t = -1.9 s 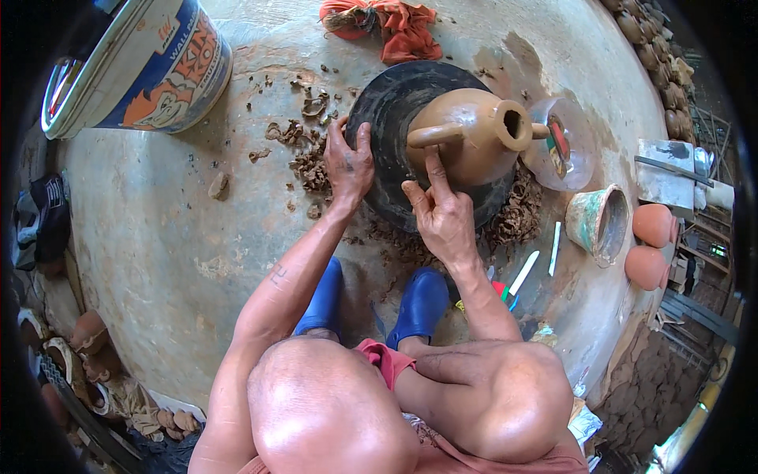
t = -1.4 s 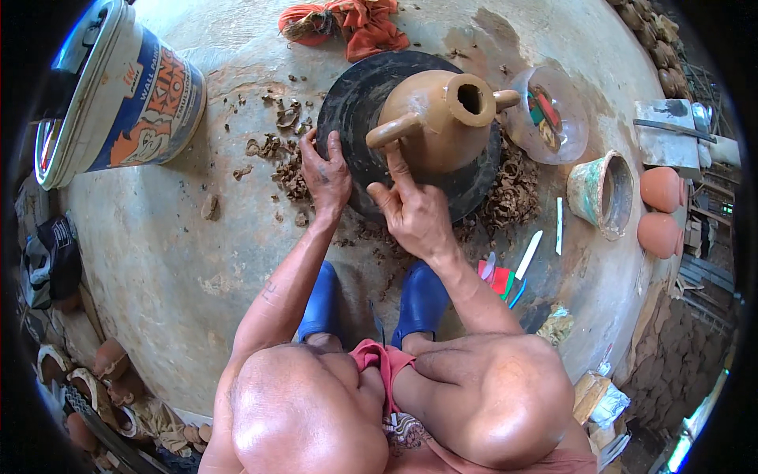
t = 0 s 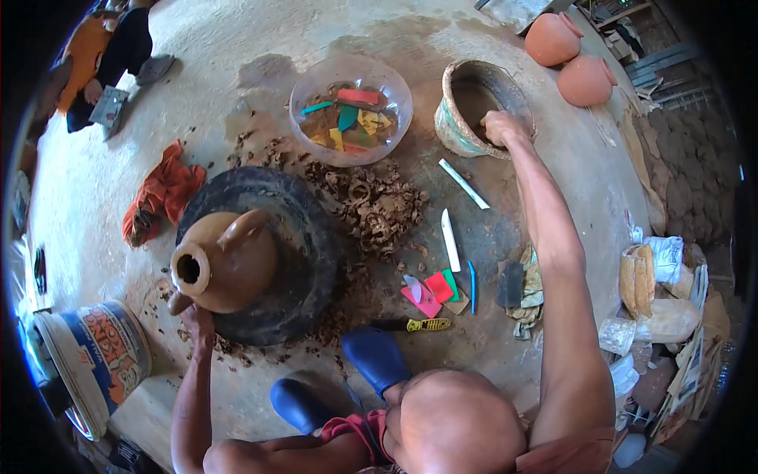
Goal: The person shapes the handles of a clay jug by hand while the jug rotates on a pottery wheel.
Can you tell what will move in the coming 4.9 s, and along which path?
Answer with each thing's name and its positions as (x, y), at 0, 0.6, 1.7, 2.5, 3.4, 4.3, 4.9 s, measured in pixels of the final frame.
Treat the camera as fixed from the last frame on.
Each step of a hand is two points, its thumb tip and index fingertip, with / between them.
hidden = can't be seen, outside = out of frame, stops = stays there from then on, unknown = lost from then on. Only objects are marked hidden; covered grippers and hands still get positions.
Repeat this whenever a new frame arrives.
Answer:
brown clay jug with two handles: (223, 261) (223, 261) (247, 258) (248, 253) (246, 252) (240, 257) (239, 257)
left hand: (196, 293)/(193, 287) (204, 297)/(191, 288) (203, 295)/(199, 307) (193, 282)/(198, 294) (194, 286)/(201, 297) (195, 289)/(200, 299) (196, 284)/(187, 291)
right hand: (490, 127)/(482, 121) (332, 190)/(338, 186) (244, 214)/(213, 210) (250, 224)/(219, 219) (249, 260)/(213, 224) (226, 232)/(237, 189) (250, 229)/(241, 180)

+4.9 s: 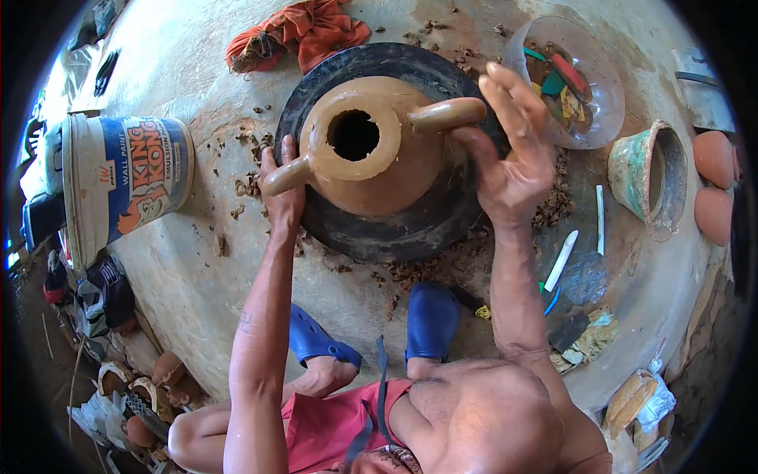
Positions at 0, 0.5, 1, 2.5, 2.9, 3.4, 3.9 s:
left hand: (291, 145)/(272, 146) (290, 151)/(273, 152) (292, 163)/(280, 157) stops
right hand: (442, 133)/(484, 77) (458, 107)/(481, 89) (431, 166)/(431, 122) (453, 134)/(468, 113) (435, 123)/(442, 107) (433, 119)/(443, 101) (442, 131)/(446, 103)

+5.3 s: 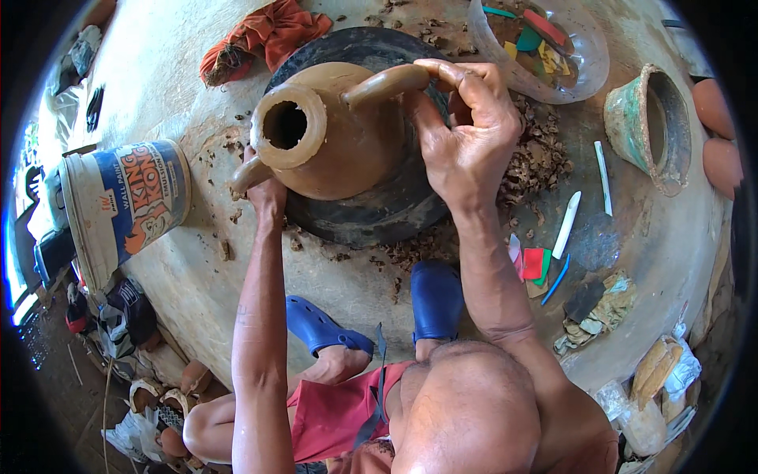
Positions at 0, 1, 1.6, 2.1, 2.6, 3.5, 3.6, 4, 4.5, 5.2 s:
left hand: (276, 153)/(263, 143) (271, 155)/(260, 148) (271, 158)/(262, 151) (268, 161)/(261, 156) (276, 161)/(267, 159) (272, 161)/(261, 156) (275, 160)/(264, 155) (276, 159)/(269, 157) (280, 159)/(271, 155) (276, 151)/(266, 146)
right hand: (401, 103)/(417, 65) (411, 126)/(395, 94) (397, 132)/(384, 97) (398, 139)/(388, 102) (406, 147)/(389, 110) (421, 111)/(426, 101) (400, 99)/(410, 87) (419, 99)/(421, 85) (413, 146)/(404, 119) (401, 116)/(411, 51)

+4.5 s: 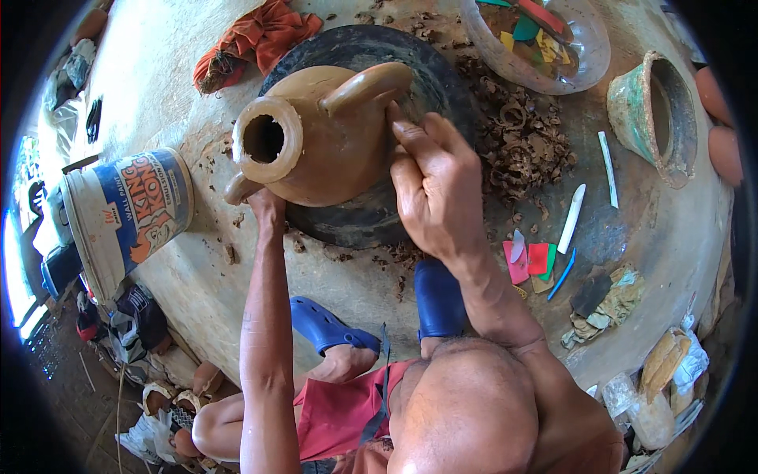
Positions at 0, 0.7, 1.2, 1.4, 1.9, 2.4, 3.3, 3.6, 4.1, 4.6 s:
brown clay jug with two handles: (309, 136) (305, 137) (303, 141) (303, 141) (307, 142) (283, 146) (309, 141) stops
round black pottery wheel: (361, 136) (359, 135) (363, 135) (364, 133) (360, 134) (345, 134) (361, 134) stops
left hand: (276, 163)/(266, 159) (270, 155)/(261, 150) (268, 153)/(259, 145) (270, 155)/(259, 147) (267, 160)/(257, 151) (248, 165)/(242, 157) (267, 157)/(256, 149) stops
right hand: (402, 147)/(392, 119) (388, 116)/(393, 48) (429, 72)/(441, 38) (390, 117)/(437, 66) (412, 67)/(402, 57) (372, 129)/(389, 85) (426, 73)/(391, 59) (411, 74)/(382, 62) (397, 117)/(418, 65) (349, 151)/(389, 107)

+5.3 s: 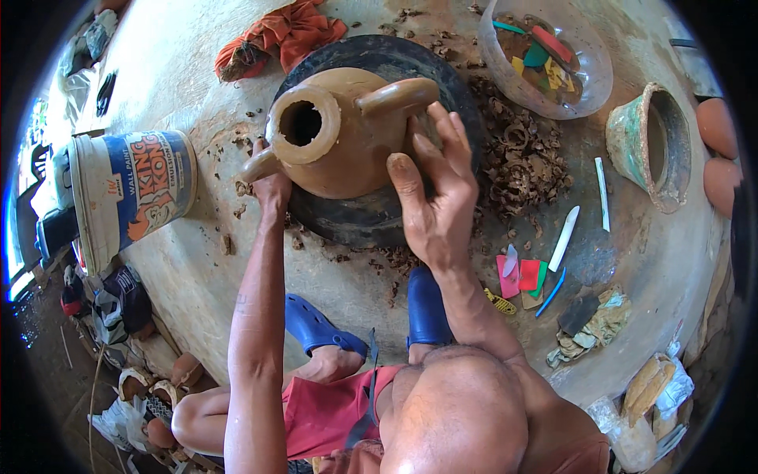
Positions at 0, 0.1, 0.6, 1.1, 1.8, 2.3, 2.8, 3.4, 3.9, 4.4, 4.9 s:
brown clay jug with two handles: (336, 132) (333, 132) (327, 134) (333, 133) (332, 133) (334, 132) (335, 134) (312, 133) (343, 124) (347, 112) (344, 137)
round black pottery wheel: (377, 141) (373, 142) (377, 140) (377, 140) (375, 140) (377, 140) (376, 141) (355, 141) (368, 141) (370, 139) (374, 133)
left hand: (282, 149)/(273, 141) (279, 148)/(270, 143) (286, 133)/(264, 141) (282, 129)/(273, 131) (282, 144)/(277, 144) (282, 145)/(276, 147) (279, 137)/(273, 141) (231, 101)/(226, 97) (275, 183)/(265, 174) (300, 164)/(270, 151) (290, 153)/(278, 146)
right hand: (385, 163)/(410, 129) (398, 166)/(421, 137) (379, 191)/(391, 118) (360, 180)/(400, 104) (328, 218)/(367, 119) (352, 181)/(400, 94) (375, 190)/(401, 109) (664, 154)/(664, 147) (664, 156)/(668, 163) (373, 236)/(338, 215) (354, 224)/(332, 191)

